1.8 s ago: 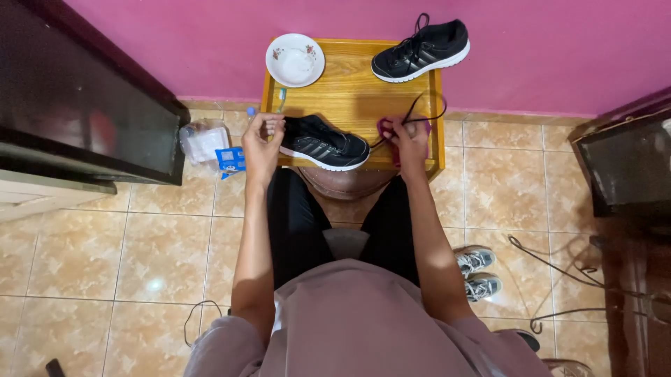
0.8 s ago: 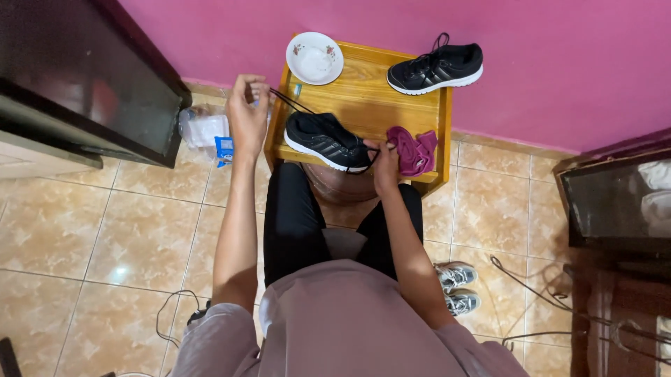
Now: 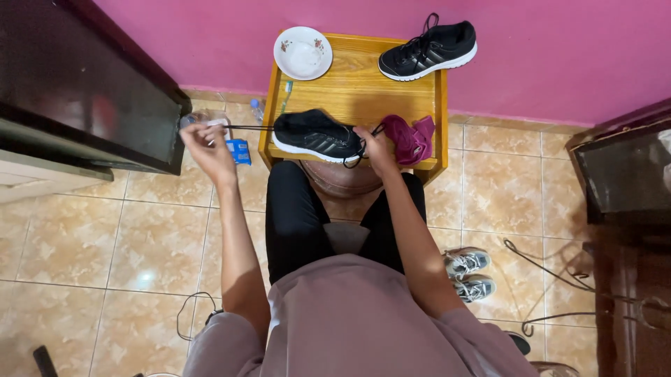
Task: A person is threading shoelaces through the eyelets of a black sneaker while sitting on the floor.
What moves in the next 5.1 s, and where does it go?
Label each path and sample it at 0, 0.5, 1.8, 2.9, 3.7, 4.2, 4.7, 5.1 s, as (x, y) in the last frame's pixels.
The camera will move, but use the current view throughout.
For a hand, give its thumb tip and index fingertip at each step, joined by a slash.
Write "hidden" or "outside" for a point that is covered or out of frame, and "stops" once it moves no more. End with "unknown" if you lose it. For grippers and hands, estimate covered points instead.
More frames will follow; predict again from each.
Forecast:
black sneaker with white sole: (317, 136) (319, 135) (322, 140) (313, 139) (319, 138) (308, 122) (308, 121) (306, 148)
black shoelace: (257, 128) (229, 113) (325, 128) (342, 135) (321, 124) (305, 134) (352, 130) (373, 123)
left hand: (214, 126)/(203, 123) (121, 99)/(111, 106) (323, 123)/(322, 121) (337, 146)/(322, 143) (299, 113)/(301, 118) (369, 114)/(359, 122) (351, 122)/(336, 134) (297, 92)/(302, 87)
right hand: (352, 126)/(359, 137) (358, 134)/(363, 135) (350, 155)/(368, 130) (345, 146)/(343, 126) (344, 148)/(345, 131) (346, 151)/(349, 132) (359, 134)/(353, 132) (412, 121)/(406, 129)

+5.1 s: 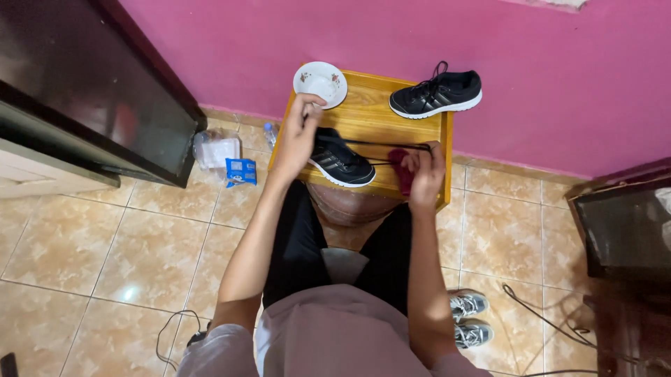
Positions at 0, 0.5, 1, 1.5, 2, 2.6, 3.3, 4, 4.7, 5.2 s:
black shoelace: (386, 146) (382, 196) (373, 193) (377, 206) (437, 235) (434, 235) (377, 207) (351, 202) (379, 163) (385, 181)
left hand: (319, 109)/(324, 104) (332, 118)/(342, 105) (385, 176)/(391, 171) (370, 204)/(371, 183) (352, 178)/(352, 163) (366, 201)/(368, 197) (416, 263)/(416, 270) (300, 145)/(311, 147) (311, 121)/(323, 125) (306, 165)/(317, 168)
right hand: (422, 147)/(415, 155) (405, 211)/(401, 216) (368, 200)/(365, 187) (428, 212)/(427, 230) (541, 232)/(524, 252) (550, 225)/(531, 242) (428, 193)/(423, 198) (361, 220)/(363, 227) (432, 194)/(429, 197) (443, 188)/(440, 177)

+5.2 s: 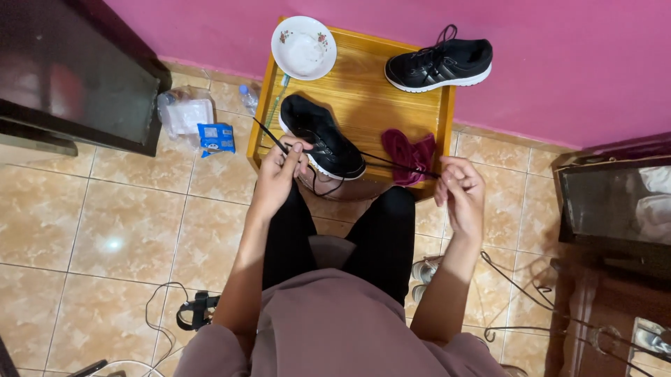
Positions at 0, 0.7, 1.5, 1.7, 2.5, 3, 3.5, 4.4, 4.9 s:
black shoelace: (386, 163) (381, 158) (389, 142) (388, 151) (380, 165) (386, 166) (382, 171) (367, 192) (375, 167)
left hand: (299, 146)/(311, 149) (317, 158)/(315, 164) (281, 154)/(299, 168) (285, 154)/(303, 170) (297, 162)/(316, 182) (352, 193)/(352, 210) (337, 211)/(340, 204) (303, 178)/(304, 170) (362, 134)/(367, 128)
right hand: (447, 170)/(445, 157) (475, 147)/(464, 152) (505, 126)/(491, 129) (473, 124)/(482, 113) (407, 139)/(413, 123) (353, 178)/(342, 183) (410, 177)/(403, 178) (444, 172)/(438, 161) (431, 177)/(436, 156)

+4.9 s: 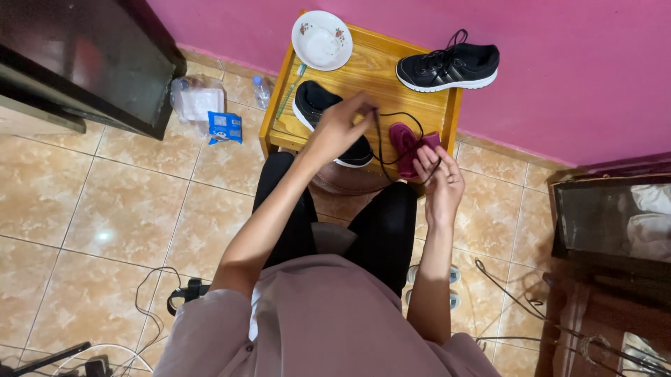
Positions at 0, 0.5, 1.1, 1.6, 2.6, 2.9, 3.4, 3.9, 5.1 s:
black sneaker with white sole: (327, 117) (327, 117) (333, 114) (333, 116) (335, 113) (335, 116) (331, 117) (336, 118) (361, 117)
black shoelace: (382, 152) (427, 164) (373, 167) (376, 166) (373, 152) (355, 146) (277, 84) (268, 80) (433, 101)
left hand: (373, 116)/(378, 109) (384, 187)/(385, 179) (339, 128)/(342, 125) (346, 127)/(344, 125) (348, 127)/(344, 126) (319, 110)/(319, 110) (165, 45)/(169, 46) (119, 34)/(122, 36) (432, 60)/(445, 56)
right hand: (433, 167)/(438, 148) (414, 144)/(419, 137) (356, 120)/(357, 117) (358, 122)/(360, 118) (348, 131)/(356, 109) (351, 129)/(357, 113) (348, 128)/(352, 116) (349, 120)/(348, 111) (378, 157)/(379, 156)

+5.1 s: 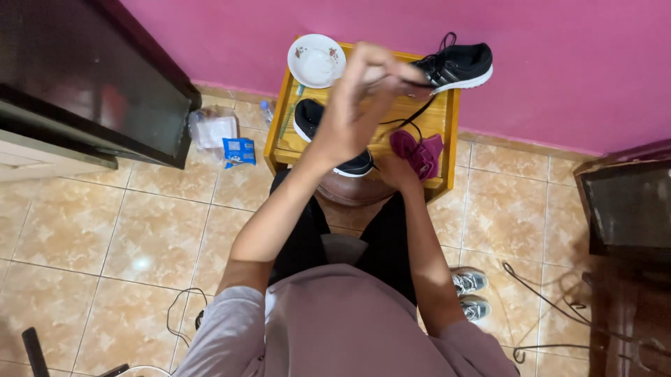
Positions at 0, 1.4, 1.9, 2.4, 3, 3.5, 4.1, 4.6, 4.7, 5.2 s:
black shoelace: (419, 111) (469, 180) (442, 194) (379, 132) (359, 167) (355, 163) (368, 142) (368, 144) (369, 144) (375, 154)
left hand: (393, 77)/(400, 73) (348, 150)/(352, 139) (382, 150)/(382, 148) (371, 179)/(392, 177) (354, 192)/(354, 189) (324, 159)/(327, 155) (332, 151)/(335, 142) (335, 151)/(336, 141) (336, 150)/(337, 142) (341, 143)/(337, 141)
right hand: (379, 170)/(381, 168) (547, 198)/(552, 195) (549, 210)/(563, 206) (408, 184)/(402, 177) (352, 193)/(348, 181) (349, 152)/(348, 154) (345, 148)/(347, 150) (344, 150)/(346, 154) (342, 150)/(345, 155) (340, 149)/(344, 148)

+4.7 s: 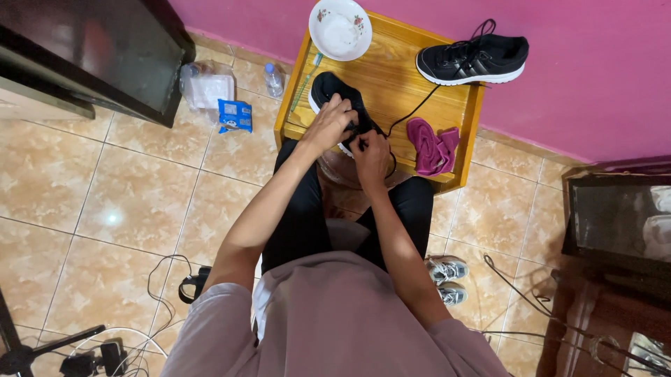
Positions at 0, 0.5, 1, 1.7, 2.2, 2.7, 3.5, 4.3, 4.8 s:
black sneaker with white sole: (345, 113) (349, 116) (349, 113) (359, 118) (359, 112) (351, 116) (355, 118) (352, 112) (350, 113)
black shoelace: (388, 134) (391, 144) (392, 134) (401, 120) (338, 43) (332, 39) (391, 121) (366, 115) (365, 115)
left hand: (350, 134)/(352, 126) (355, 127)/(352, 125) (359, 132)/(348, 124) (358, 80)/(361, 86) outside outside (360, 115)/(358, 115) (360, 117)/(355, 118) (359, 117)/(354, 118)
right hand: (358, 136)/(361, 142) (355, 135)/(360, 134) (355, 141)/(361, 137) (363, 154)/(372, 140) (370, 151)/(379, 140) (368, 147)/(372, 145) (388, 140)/(388, 132) (365, 118)/(366, 113) (365, 118)/(368, 105)

